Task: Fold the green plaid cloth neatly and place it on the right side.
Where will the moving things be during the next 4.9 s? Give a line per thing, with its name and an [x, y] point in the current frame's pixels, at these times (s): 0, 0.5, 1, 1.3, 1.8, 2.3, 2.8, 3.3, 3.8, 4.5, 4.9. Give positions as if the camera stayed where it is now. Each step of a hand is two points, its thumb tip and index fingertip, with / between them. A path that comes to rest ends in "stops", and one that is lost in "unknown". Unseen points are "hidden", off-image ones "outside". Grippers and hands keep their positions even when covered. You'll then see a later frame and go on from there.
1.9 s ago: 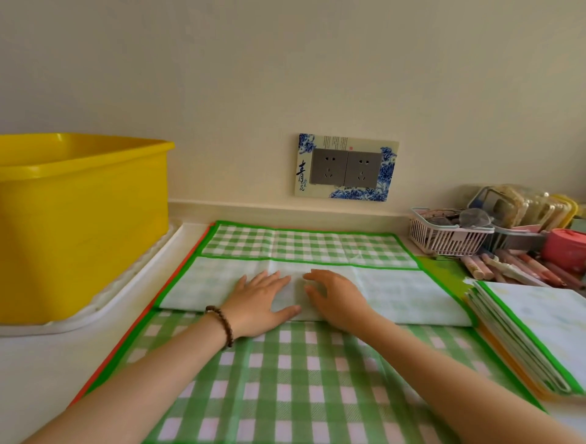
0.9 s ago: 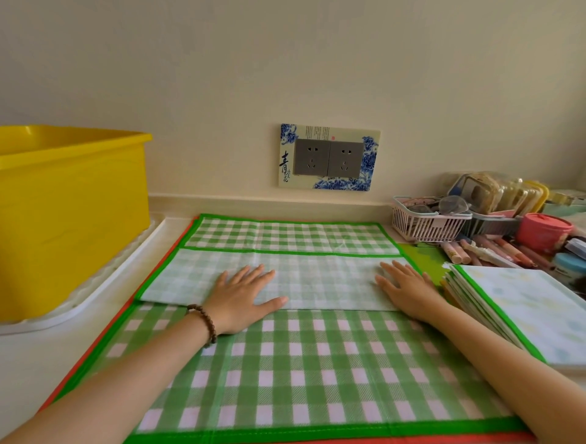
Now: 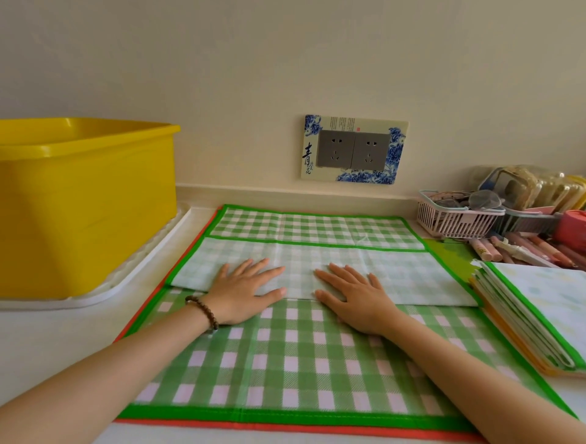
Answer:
left hand: [285, 290]/[285, 265] [251, 293]/[248, 264] [270, 289]/[277, 279] [267, 273]/[272, 274] [269, 247]/[279, 236] [302, 277]/[305, 257] [300, 273]/[297, 251] [303, 279]/[293, 253] [305, 281]/[295, 252] [306, 280]/[295, 253] [274, 279]/[273, 255]
right hand: [316, 290]/[315, 267] [316, 291]/[316, 266] [350, 297]/[340, 284] [355, 290]/[346, 281] [371, 261]/[369, 267] [349, 250]/[347, 250] [327, 244]/[323, 241] [311, 267]/[316, 251] [394, 269]/[400, 253] [316, 284]/[318, 259] [317, 285]/[318, 259]

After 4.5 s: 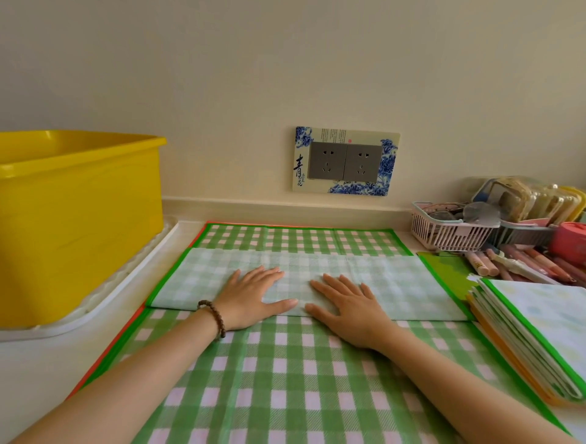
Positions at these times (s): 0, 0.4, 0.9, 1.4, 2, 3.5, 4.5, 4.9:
green plaid cloth: [305, 282] [308, 283] [313, 282] [300, 283] [300, 295] [316, 326] [319, 288] [318, 280]
left hand: [296, 302]/[286, 270] [262, 301]/[263, 273] [255, 266]/[242, 260] [322, 260]/[306, 253] [305, 250]/[304, 251] [260, 416]/[283, 327] [237, 263]/[275, 311] [282, 308]/[271, 294]
right hand: [307, 305]/[310, 277] [308, 306]/[310, 276] [307, 304]/[310, 275] [343, 278]/[357, 256] [350, 272]/[362, 250] [384, 368]/[356, 340] [362, 303]/[369, 316] [357, 290]/[362, 299]

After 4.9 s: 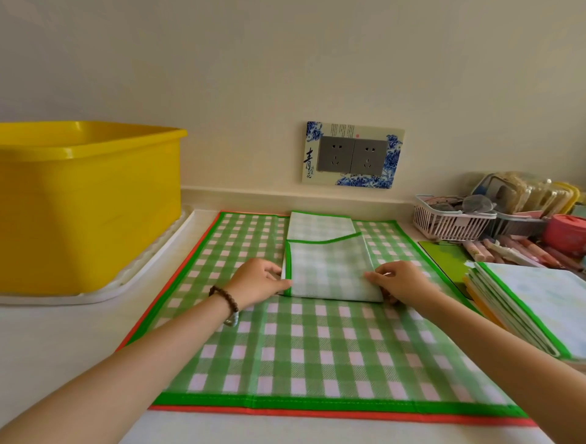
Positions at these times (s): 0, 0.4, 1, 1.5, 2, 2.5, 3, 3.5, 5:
green plaid cloth: [328, 261] [326, 256] [324, 255] [325, 256] [327, 256] [331, 257] [336, 290] [340, 304] [325, 264]
left hand: [296, 284]/[285, 273] [309, 271]/[297, 240] [312, 286]/[308, 262] [311, 287]/[308, 262] [313, 287]/[306, 262] [313, 297]/[315, 269] [269, 303]/[332, 285] [294, 323]/[328, 295] [309, 251]/[304, 237]
right hand: [364, 271]/[368, 279] [344, 268]/[345, 253] [317, 287]/[315, 264] [364, 288]/[358, 266] [372, 302]/[354, 282] [386, 292]/[370, 281] [401, 345]/[378, 314] [381, 330]/[352, 306] [321, 254]/[318, 239]

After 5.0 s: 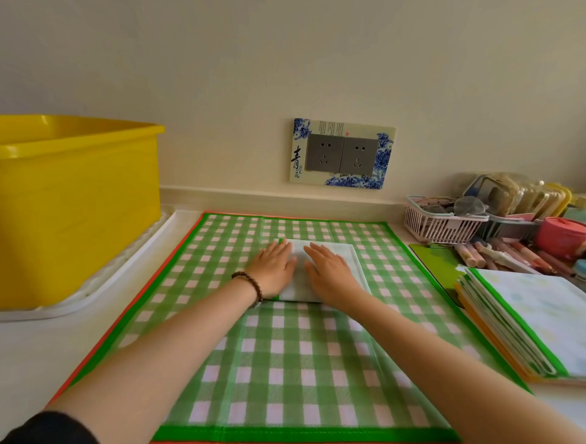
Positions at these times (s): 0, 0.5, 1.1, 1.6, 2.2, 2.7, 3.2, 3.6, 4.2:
green plaid cloth: [311, 270] [315, 276] [313, 275] [314, 274] [318, 273] [326, 262] [445, 230] [543, 284] [529, 316]
left hand: [295, 256]/[290, 241] [294, 263]/[289, 247] [292, 263]/[289, 246] [297, 264]/[288, 245] [300, 263]/[288, 246] [299, 246]/[277, 230] [401, 223]/[401, 224] [512, 275]/[506, 274] [518, 300]/[501, 296]
right hand: [307, 260]/[304, 243] [299, 257]/[300, 243] [320, 257]/[327, 241] [313, 280]/[330, 256] [352, 264]/[358, 266] [339, 252]/[345, 244] [485, 222]/[478, 204] outside outside/[585, 302]

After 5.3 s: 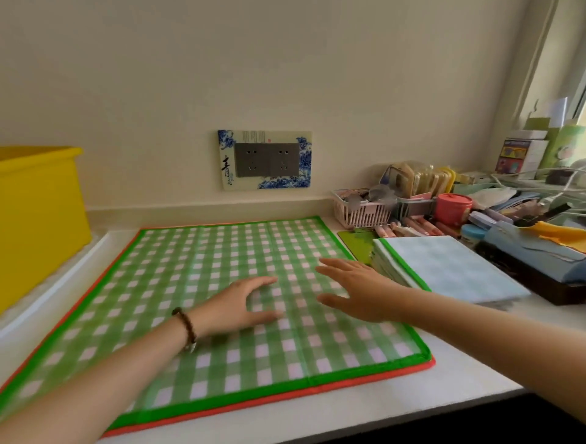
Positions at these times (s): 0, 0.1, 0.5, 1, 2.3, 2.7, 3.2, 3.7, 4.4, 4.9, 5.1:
green plaid cloth: [236, 286] [236, 286] [227, 294] [224, 289] [240, 269] [237, 272] [234, 274] [237, 271] stops
left hand: [288, 312]/[282, 275] [262, 329]/[261, 285] [201, 411]/[227, 325] [202, 390]/[218, 351] [227, 286]/[219, 257] [221, 283]/[216, 262] [221, 284]/[216, 262] [224, 285]/[223, 265] [172, 296]/[181, 275] [186, 302]/[194, 278] [189, 301]/[197, 292]
right hand: [314, 296]/[311, 262] [291, 315]/[287, 279] [248, 389]/[227, 344] [244, 381]/[233, 358] [233, 252]/[236, 240] [234, 272]/[235, 256] [312, 259]/[315, 246] [236, 282]/[237, 264] [232, 291]/[234, 267] [236, 282]/[236, 266] [238, 290]/[231, 282]

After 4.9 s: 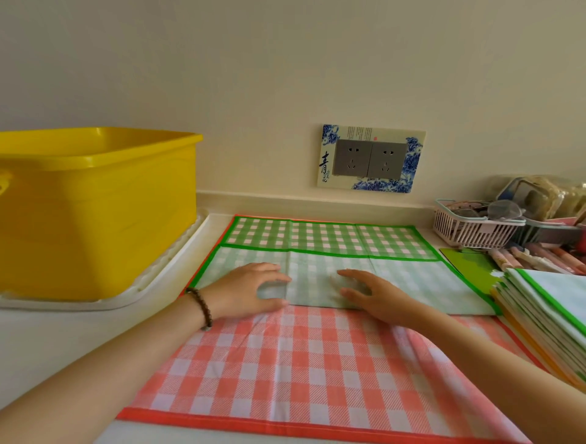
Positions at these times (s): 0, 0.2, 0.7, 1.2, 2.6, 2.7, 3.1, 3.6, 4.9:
left hand: [290, 300]/[294, 276] [293, 300]/[298, 291] [289, 273]/[291, 276] [311, 244]/[316, 231] [313, 283]/[303, 257] [313, 283]/[303, 256] [314, 282]/[303, 256] [313, 281]/[304, 257] [322, 253]/[303, 243]
right hand: [338, 289]/[335, 270] [343, 298]/[333, 288] [378, 289]/[369, 287] [371, 247]/[371, 248] [355, 275]/[357, 257] [374, 276]/[375, 258] [410, 273]/[413, 259] [328, 281]/[330, 262] [332, 279]/[339, 260]

